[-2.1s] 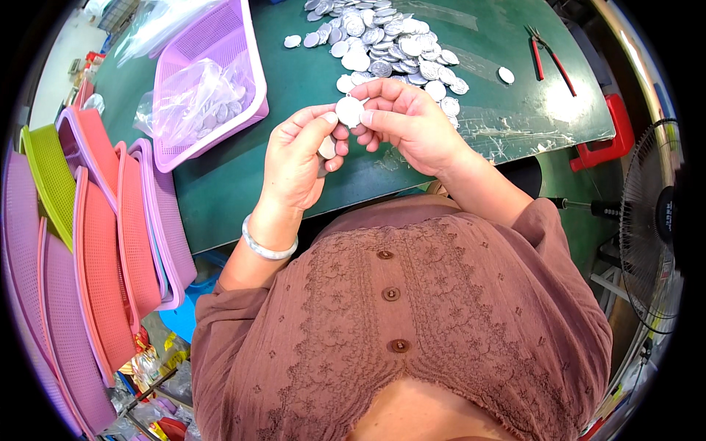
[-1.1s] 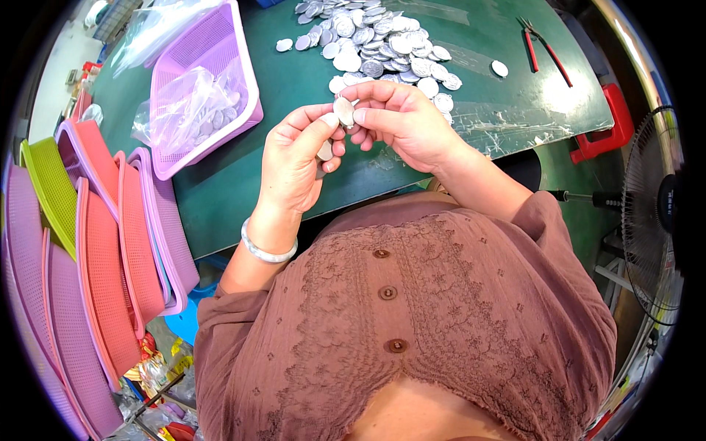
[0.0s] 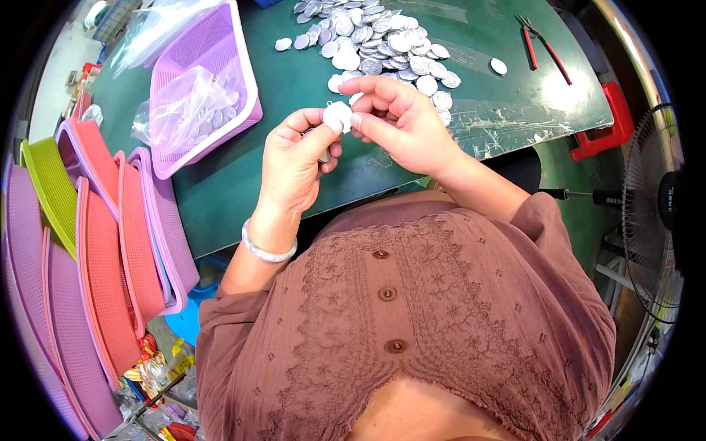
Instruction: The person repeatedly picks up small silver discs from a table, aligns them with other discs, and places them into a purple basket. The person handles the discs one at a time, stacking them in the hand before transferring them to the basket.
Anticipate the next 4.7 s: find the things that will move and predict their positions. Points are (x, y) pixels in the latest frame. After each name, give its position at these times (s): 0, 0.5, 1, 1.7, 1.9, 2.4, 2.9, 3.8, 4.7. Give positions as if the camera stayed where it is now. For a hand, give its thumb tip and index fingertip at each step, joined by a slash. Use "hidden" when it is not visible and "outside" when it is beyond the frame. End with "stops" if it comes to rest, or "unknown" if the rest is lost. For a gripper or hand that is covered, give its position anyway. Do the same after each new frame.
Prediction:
stack of silver discs: (324, 155) (325, 152) (253, 139) hidden hidden hidden hidden hidden hidden
silver disc: (338, 117) (338, 118) (248, 107) hidden hidden hidden hidden hidden hidden
silver disc: hidden hidden (337, 112) (337, 112) (337, 112) (338, 108) (361, 108) (397, 109) (488, 83)
left hand: (334, 122)/(334, 119) (326, 116)/(334, 121) (240, 100)/(245, 102) (184, 111)/(191, 107) (197, 109)/(202, 104) (215, 70)/(218, 54) (351, 108)/(355, 96) (367, 112)/(370, 99) (371, 118)/(378, 113)
right hand: (357, 120)/(343, 94) (357, 124)/(343, 96) (366, 126)/(350, 97) (363, 114)/(336, 89) (354, 113)/(322, 94) (349, 114)/(332, 81) (377, 101)/(357, 92) (412, 106)/(402, 95) (443, 129)/(443, 91)

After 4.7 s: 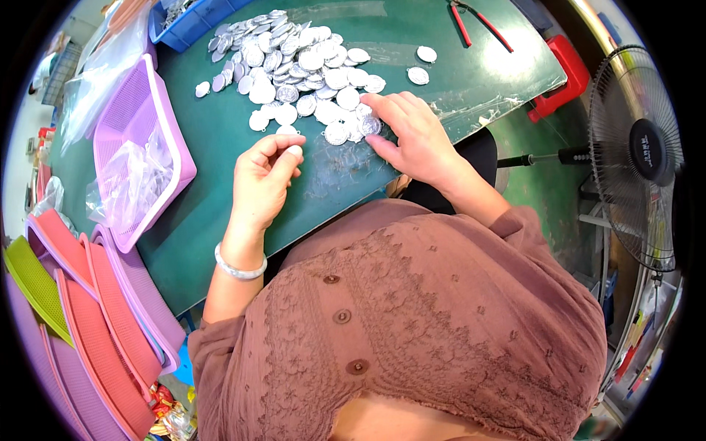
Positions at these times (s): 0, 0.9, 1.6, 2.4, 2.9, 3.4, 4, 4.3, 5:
silver disc: (370, 125) (325, 132) (315, 144) (304, 154) (296, 178) hidden hidden hidden hidden
silver disc: hidden hidden (335, 133) (335, 133) (335, 133) (328, 135) (316, 131) (306, 141) (293, 164)
left hand: (297, 149)/(304, 141) (312, 138)/(322, 135) (288, 135)/(317, 126) (302, 145)/(312, 134) (305, 178)/(305, 162) (307, 157)/(304, 141) (297, 138)/(307, 129) (289, 139)/(310, 122) (289, 147)/(301, 147)
right hand: (376, 139)/(366, 100) (340, 132)/(336, 91) (361, 119)/(350, 90) (349, 124)/(336, 97) (347, 138)/(329, 108) (343, 133)/(333, 105) (331, 134)/(325, 100) (328, 144)/(318, 109) (332, 126)/(324, 87)

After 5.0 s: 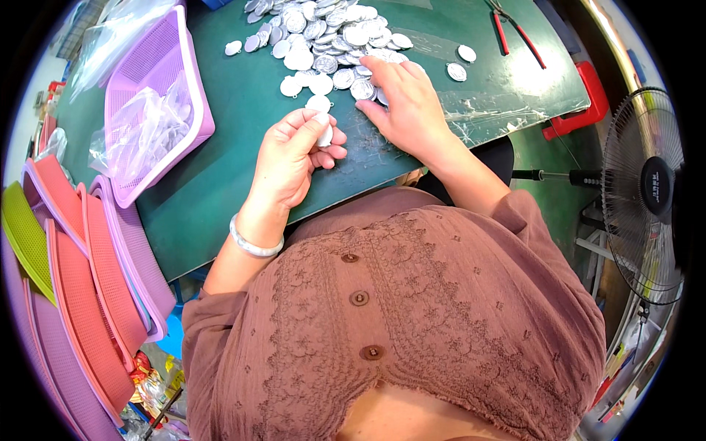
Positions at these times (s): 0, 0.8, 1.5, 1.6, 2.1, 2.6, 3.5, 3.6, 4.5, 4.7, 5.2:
silver disc: (323, 135) (317, 143) (312, 151) (308, 151) (297, 154) (296, 153) (293, 151) (295, 147) hidden hidden (299, 134)
silver disc: (362, 89) (343, 113) (428, 54) (442, 42) outside outside (355, 36) (348, 39) (321, 107) stops
left hand: (322, 117)/(333, 120) (332, 116)/(335, 113) (319, 122)/(328, 118) (316, 123)/(324, 120) (305, 125)/(315, 123) (287, 131)/(298, 128) (296, 121)/(308, 118) (299, 118)/(311, 114) (301, 110)/(304, 113) (299, 110)/(302, 113) (296, 107)/(308, 96)
right hand: (366, 104)/(366, 64) (367, 108)/(362, 57) (443, 57)/(439, 29) (455, 45)/(451, 21) outside outside (366, 32)/(359, 11) (362, 31)/(355, 15) (343, 100)/(326, 90) (343, 101)/(327, 92) (340, 116)/(330, 76)

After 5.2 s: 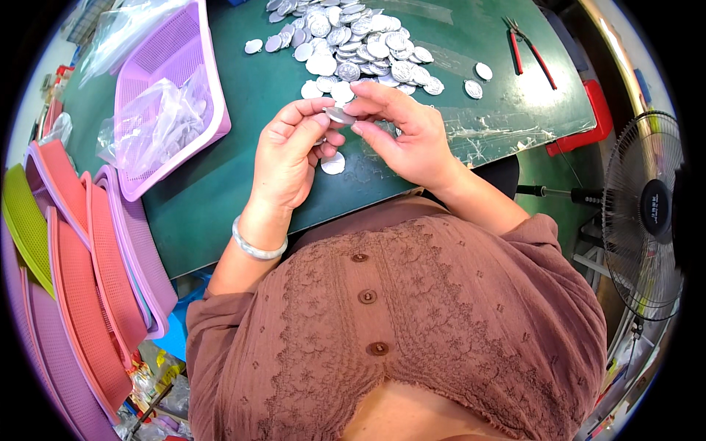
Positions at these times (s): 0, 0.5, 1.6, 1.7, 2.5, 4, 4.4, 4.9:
silver disc: (339, 115) (333, 122) (315, 141) (316, 142) (316, 147) (303, 151) hidden hidden
silver disc: (342, 92) (342, 92) (344, 103) (343, 105) (341, 116) (324, 116) (335, 117) (339, 113)
left hand: (320, 113)/(331, 103) (322, 121)/(329, 106) (321, 116)/(326, 110) (322, 116)/(327, 112) (323, 116)/(326, 120) (317, 120)/(320, 120) (324, 119)/(327, 121) (327, 116)/(332, 112)
right hand: (362, 125)/(357, 85) (375, 107)/(374, 67) (352, 95)/(343, 65) (352, 96)/(343, 66) (348, 118)/(339, 90) (350, 118)/(340, 64) (351, 121)/(341, 79) (357, 122)/(353, 77)

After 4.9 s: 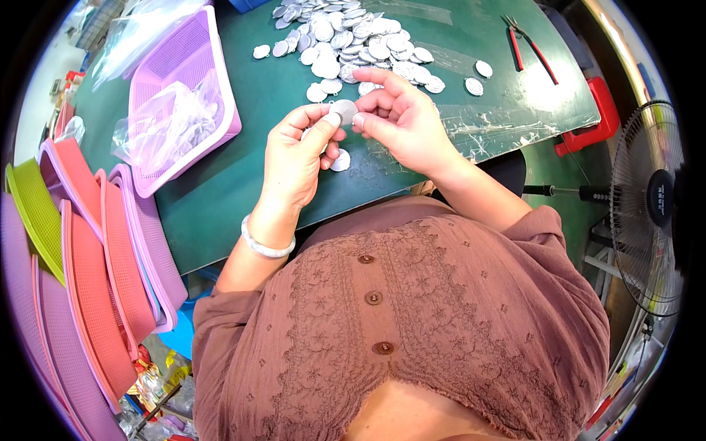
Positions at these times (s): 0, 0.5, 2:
silver disc: (343, 112) (332, 122) (313, 155)
silver disc: (331, 86) (331, 86) (331, 116)
left hand: (331, 115)/(337, 112) (327, 128)/(328, 99) (322, 125)/(320, 123)
right hand: (360, 120)/(355, 77) (361, 125)/(355, 73) (354, 121)/(339, 90)

